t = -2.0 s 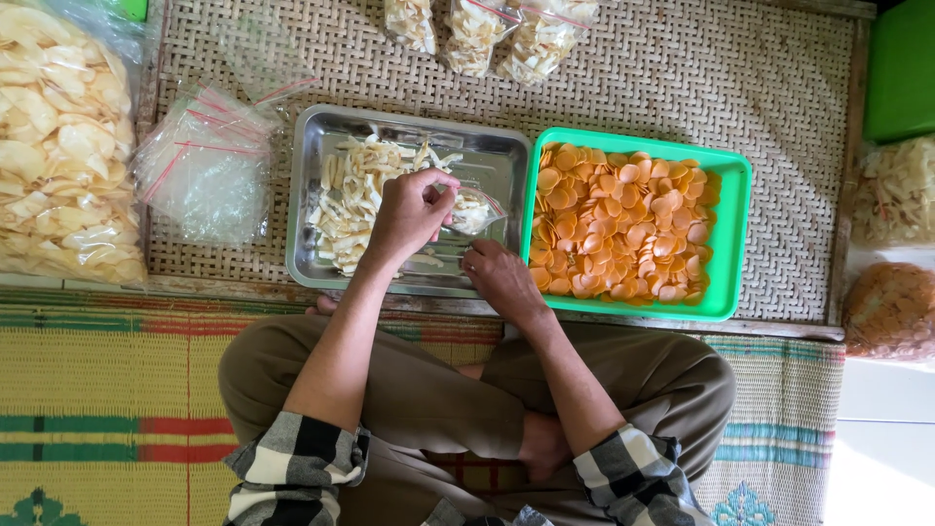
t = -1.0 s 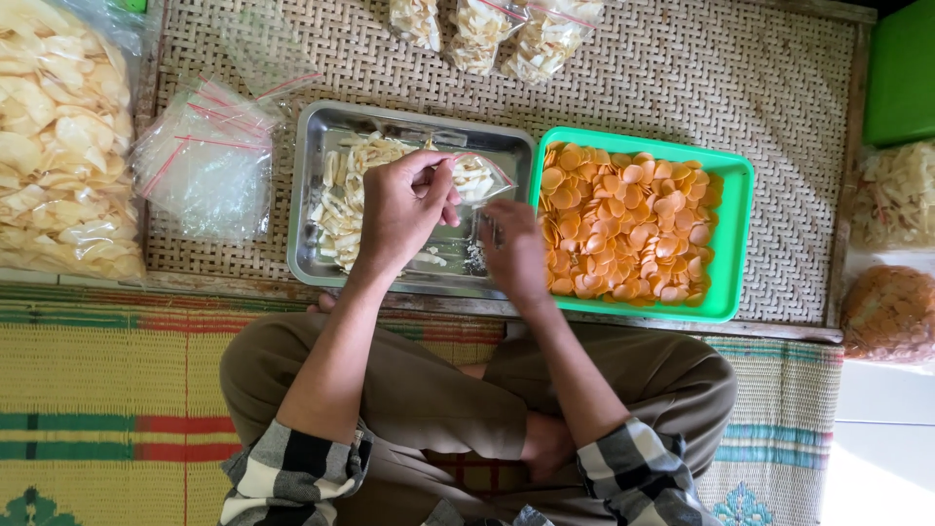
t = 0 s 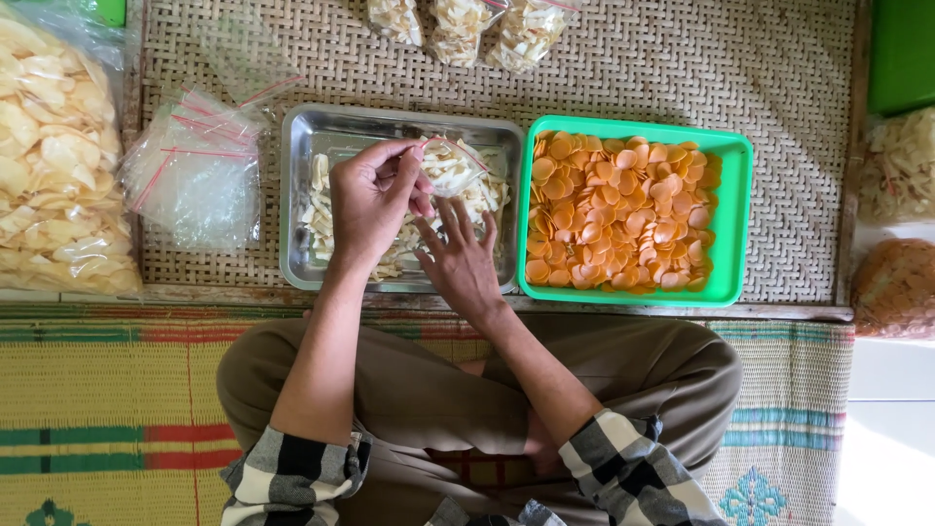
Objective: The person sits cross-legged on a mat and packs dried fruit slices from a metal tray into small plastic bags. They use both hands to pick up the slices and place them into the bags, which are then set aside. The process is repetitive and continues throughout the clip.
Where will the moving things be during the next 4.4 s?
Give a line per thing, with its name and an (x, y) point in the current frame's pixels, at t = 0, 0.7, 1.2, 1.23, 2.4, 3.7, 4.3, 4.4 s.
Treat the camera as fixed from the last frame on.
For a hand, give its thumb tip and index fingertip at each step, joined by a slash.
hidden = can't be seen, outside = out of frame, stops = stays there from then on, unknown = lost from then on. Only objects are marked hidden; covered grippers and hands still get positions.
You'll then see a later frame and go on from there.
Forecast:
small clear zip bag of dried fruit slices: (451, 168) (457, 173) (460, 188) (462, 190) (453, 237) stops
left hand: (417, 153)/(425, 145) (424, 159)/(432, 151) (433, 170)/(442, 165) (435, 172)/(444, 168) (431, 223)/(427, 226) (425, 215)/(423, 215) (428, 213)/(430, 215) (431, 215)/(430, 214)
right hand: (418, 250)/(418, 221) (411, 267)/(386, 250) (474, 251)/(465, 236) (476, 249)/(467, 235) (494, 233)/(489, 228) (495, 215)/(496, 203) (468, 206)/(472, 202) (471, 205)/(475, 202)

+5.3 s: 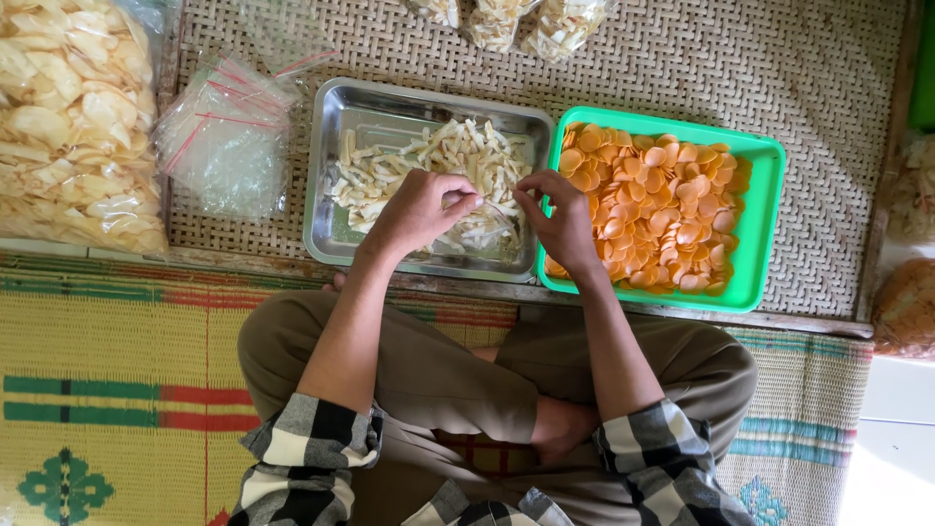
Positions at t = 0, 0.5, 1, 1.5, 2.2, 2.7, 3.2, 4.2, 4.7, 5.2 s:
small white dried fruit piece: hidden hidden hidden hidden (529, 186) (498, 207) (491, 205) (490, 206) hidden hidden
right hand: (512, 194)/(515, 192) (499, 207)/(492, 198) (513, 212)/(518, 197) (510, 218)/(512, 208) (523, 201)/(532, 197) (499, 217)/(503, 211) (499, 212)/(497, 208) (489, 215)/(484, 209) (499, 224)/(496, 212) (501, 247)/(500, 234)

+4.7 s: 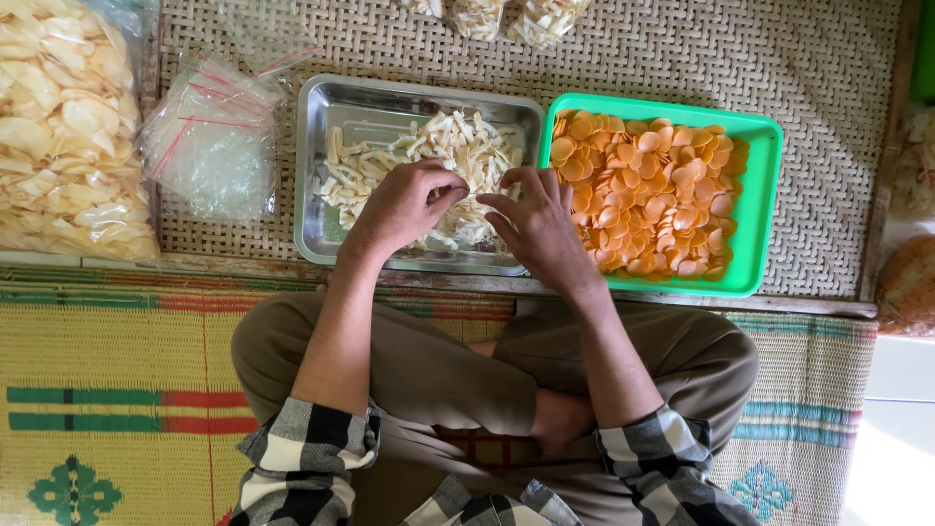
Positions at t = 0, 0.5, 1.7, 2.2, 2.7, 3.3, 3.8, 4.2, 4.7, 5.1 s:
left hand: (464, 191)/(467, 188) (465, 193)/(468, 191) (462, 192)/(467, 191) (462, 194)/(466, 193) (455, 209)/(454, 206) (452, 206)/(453, 204) (455, 202)/(455, 201) (459, 199)/(457, 197) (457, 198)/(459, 197) (457, 202)/(451, 201)
right hand: (488, 216)/(484, 204) (491, 239)/(490, 225) (499, 230)/(497, 233) (499, 234)/(497, 237) (502, 236)/(502, 236) (521, 187)/(523, 172) (504, 173)/(511, 175) (495, 190)/(495, 184) (531, 187)/(531, 170) (513, 185)/(520, 167)

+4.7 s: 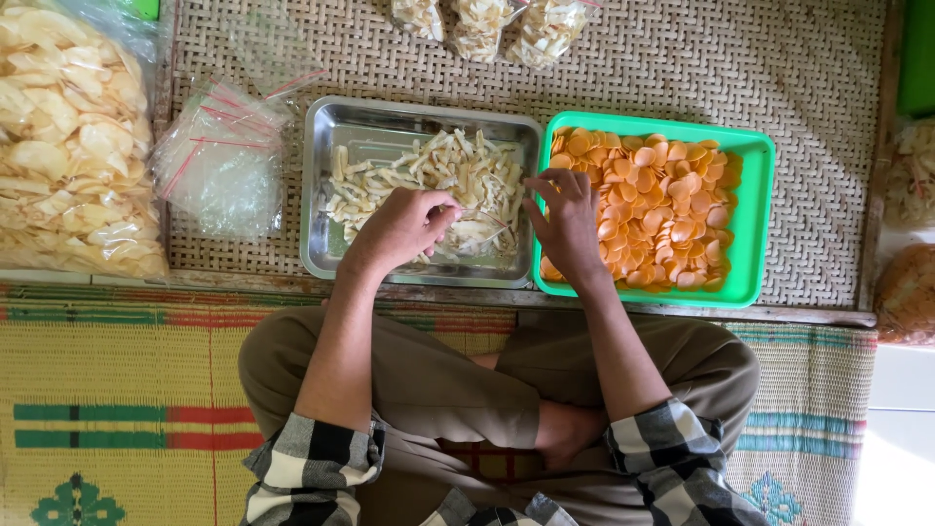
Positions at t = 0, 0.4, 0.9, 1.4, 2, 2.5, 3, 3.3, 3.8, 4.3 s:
long tan dried fruit slice: hidden hidden hidden hidden hidden hidden hidden hidden (515, 213) (474, 221)
right hand: (528, 203)/(528, 187) (511, 200)/(517, 183) (508, 202)/(518, 201) (500, 213)/(505, 206) (474, 236)/(478, 241) (528, 204)/(524, 189) (518, 182)/(514, 168) (522, 191)/(520, 181) (540, 223)/(540, 217) (499, 223)/(505, 231)

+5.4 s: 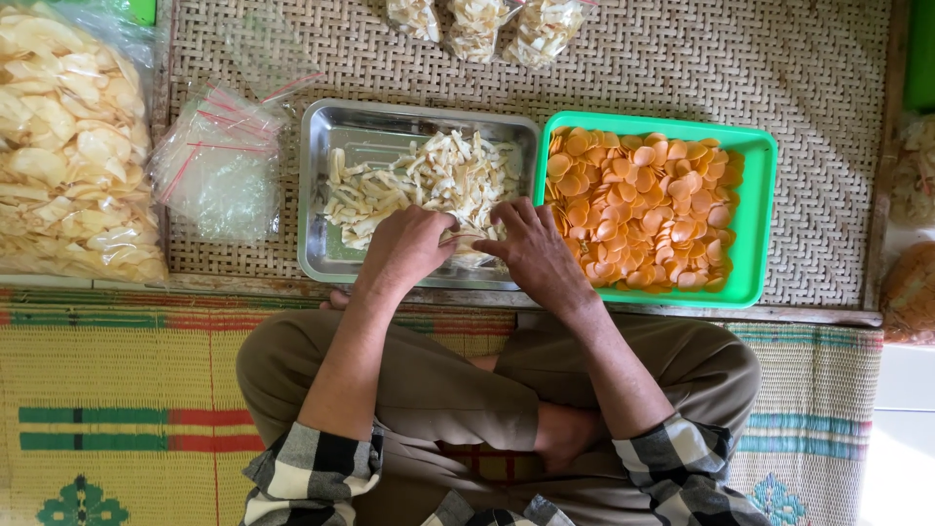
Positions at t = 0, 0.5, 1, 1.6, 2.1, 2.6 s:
thin pale dried fruit strip: hidden hidden hidden hidden (520, 219) (479, 218)
left hand: (454, 249)/(452, 240) (451, 231)/(453, 228) (457, 231)/(451, 227) (451, 225)/(450, 218) stops
right hand: (510, 243)/(488, 254) (501, 250)/(492, 247) (501, 245)/(496, 246) (528, 206)/(518, 193) (534, 210)/(538, 208) (491, 223)/(494, 221)

